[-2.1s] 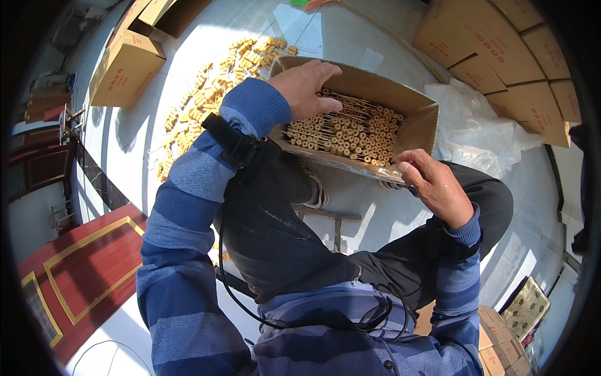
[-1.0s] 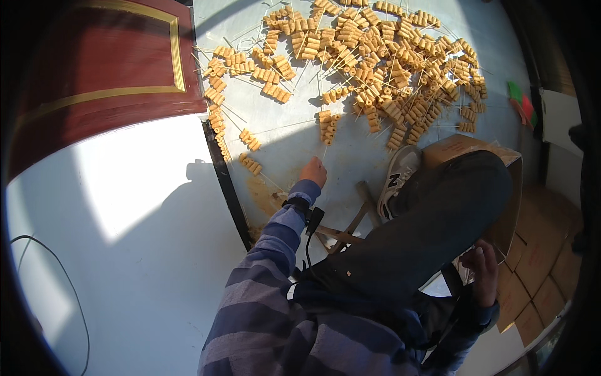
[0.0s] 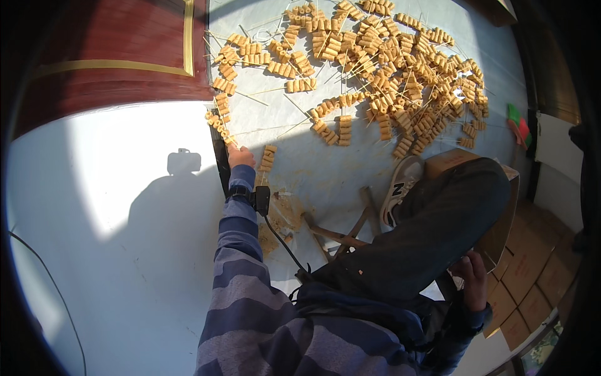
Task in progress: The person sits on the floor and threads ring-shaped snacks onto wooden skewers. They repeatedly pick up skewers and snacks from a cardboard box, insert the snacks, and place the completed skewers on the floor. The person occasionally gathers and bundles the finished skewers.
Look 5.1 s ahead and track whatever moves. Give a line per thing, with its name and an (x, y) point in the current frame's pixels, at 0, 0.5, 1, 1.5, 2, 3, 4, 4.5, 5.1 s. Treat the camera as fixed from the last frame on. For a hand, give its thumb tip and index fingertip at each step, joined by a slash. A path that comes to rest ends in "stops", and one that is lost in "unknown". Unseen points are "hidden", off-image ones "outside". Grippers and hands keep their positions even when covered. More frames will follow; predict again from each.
bunch of snack skewers: hidden hidden (230, 137) (255, 124) (294, 113) (449, 271) (535, 283) (437, 273) (525, 251)
left hand: (243, 145)/(244, 144) (285, 159)/(291, 162) (250, 155)/(254, 161) (278, 149)/(268, 149) (299, 140)/(290, 139) (419, 312)/(420, 299) (417, 296)/(408, 297) (440, 271)/(451, 249) (347, 166)/(341, 146)
right hand: (467, 258)/(461, 254) (461, 260)/(456, 257) (452, 267)/(447, 266) (448, 267)/(445, 265) (445, 276)/(442, 272) (443, 310)/(419, 278) (528, 280)/(523, 272) (469, 290)/(476, 282) (503, 267)/(493, 267)

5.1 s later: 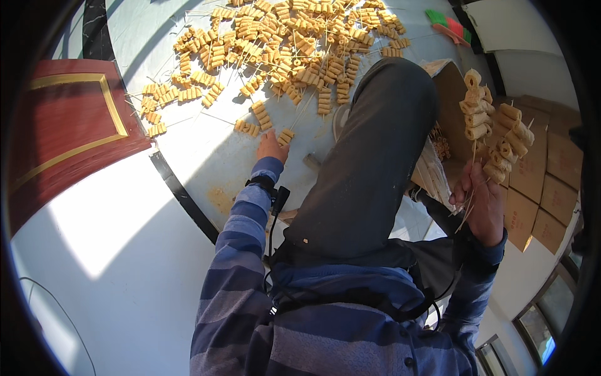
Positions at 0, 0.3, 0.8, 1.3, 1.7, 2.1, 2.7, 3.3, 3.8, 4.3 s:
bunch of snack skewers: (495, 132) (545, 181) (504, 178) (483, 216) (467, 206) (461, 205) (457, 197) (456, 192) (458, 188) (458, 183)
left hand: (285, 145)/(271, 130) (279, 155)/(267, 149) (177, 128)/(161, 116) (461, 240)/(480, 209) (468, 196)/(469, 157) (464, 192)/(462, 159) (455, 163)/(464, 152) (456, 172)/(465, 164) (456, 177)/(462, 154) (461, 180)/(460, 141)
right hand: (477, 164)/(465, 170) (528, 192)/(515, 191) (488, 202)/(474, 200) (460, 233)/(443, 236) (446, 233)/(431, 239) (445, 234)/(424, 233) (447, 226)/(427, 222) (448, 217)/(426, 214) (450, 218)/(449, 200) (455, 206)/(449, 196)

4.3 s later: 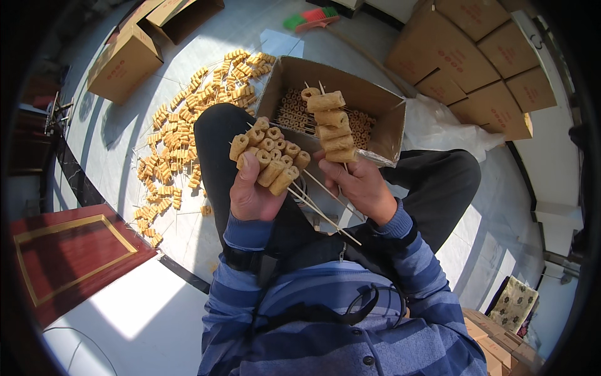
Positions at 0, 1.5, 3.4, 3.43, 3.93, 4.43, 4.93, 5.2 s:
bunch of snack skewers: (293, 149) (287, 164) (280, 158) (280, 158) (274, 154) (280, 147) (306, 113) (344, 64)
left hand: (243, 155)/(266, 121) (255, 167)/(282, 122) (237, 156)/(288, 120) (238, 156)/(289, 121) (236, 158)/(276, 121) (267, 163)/(287, 130) (308, 117)/(302, 99) (354, 89)/(325, 43)
right hand: (324, 166)/(318, 162) (322, 188)/(320, 170) (319, 181)/(321, 174) (320, 183)/(322, 175) (305, 197)/(337, 121) (275, 193)/(302, 122) (304, 183)/(338, 120) (315, 183)/(334, 147)

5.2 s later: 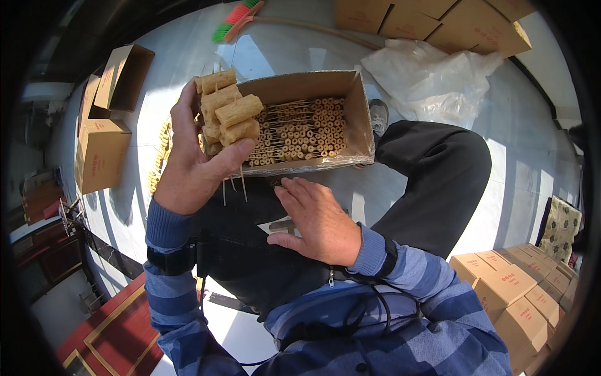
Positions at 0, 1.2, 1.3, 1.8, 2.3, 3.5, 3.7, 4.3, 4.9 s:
bunch of snack skewers: (225, 115) (293, 118) (292, 116) (287, 121) (284, 122) (283, 117) (278, 116) hidden hidden
left hand: (245, 148)/(204, 91) (294, 124)/(311, 100) (292, 122)/(310, 100) (287, 132)/(301, 102) (291, 138)/(298, 105) (288, 121)/(285, 109) (280, 114)/(275, 102) (197, 276)/(199, 276) (195, 210)/(186, 220)
right hand: (276, 237)/(282, 188) (301, 192)/(297, 167) (303, 192)/(299, 167) (303, 193)/(299, 170) (303, 189)/(300, 169) (300, 190)/(297, 170) (297, 187)/(294, 163) (301, 174)/(289, 160) (300, 189)/(286, 180)

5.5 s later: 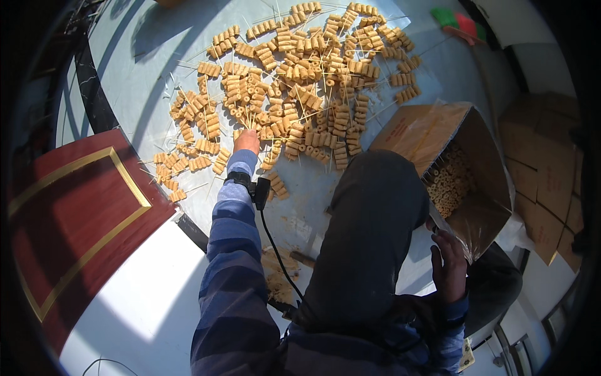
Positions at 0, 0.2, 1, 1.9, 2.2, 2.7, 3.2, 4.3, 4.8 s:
bunch of snack skewers: (244, 99) (239, 115) (320, 283) (511, 239) (466, 223) (481, 265) (477, 301) (450, 303) (438, 306)
left hand: (255, 135)/(253, 135) (250, 155)/(256, 161) (310, 331)/(324, 345) (287, 198)/(293, 188) (286, 189)/(285, 180) (291, 315)/(307, 282) (450, 325)/(478, 288) (432, 327)/(469, 279) (419, 327)/(457, 280)
right hand: (437, 250)/(437, 238) (435, 254)/(435, 242) (330, 335)/(307, 315) (482, 277)/(457, 278) (450, 270)/(424, 282) (448, 305)/(420, 314) (448, 321)/(418, 329) (435, 320)/(403, 318) (426, 324)/(395, 329)

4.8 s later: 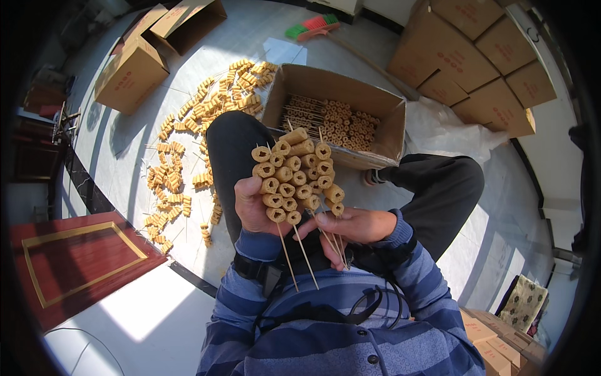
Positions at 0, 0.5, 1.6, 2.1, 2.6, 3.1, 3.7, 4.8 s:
bunch of snack skewers: (296, 177) (298, 175) (280, 168) (274, 158) (258, 143) (314, 100) (298, 130) (297, 134)
left hand: (250, 179)/(296, 147) (256, 180)/(302, 148) (250, 175)/(282, 129) (256, 171)/(262, 125) (239, 161)/(243, 118) (199, 125)/(200, 93) (206, 167)/(191, 164) (235, 193)/(229, 183)
right hand: (321, 212)/(303, 239) (327, 192)/(348, 224) (313, 180)/(317, 160) (269, 192)/(295, 127) (254, 181)/(276, 120) (311, 129)/(330, 89) (303, 148)/(308, 120) (301, 131)/(304, 119)

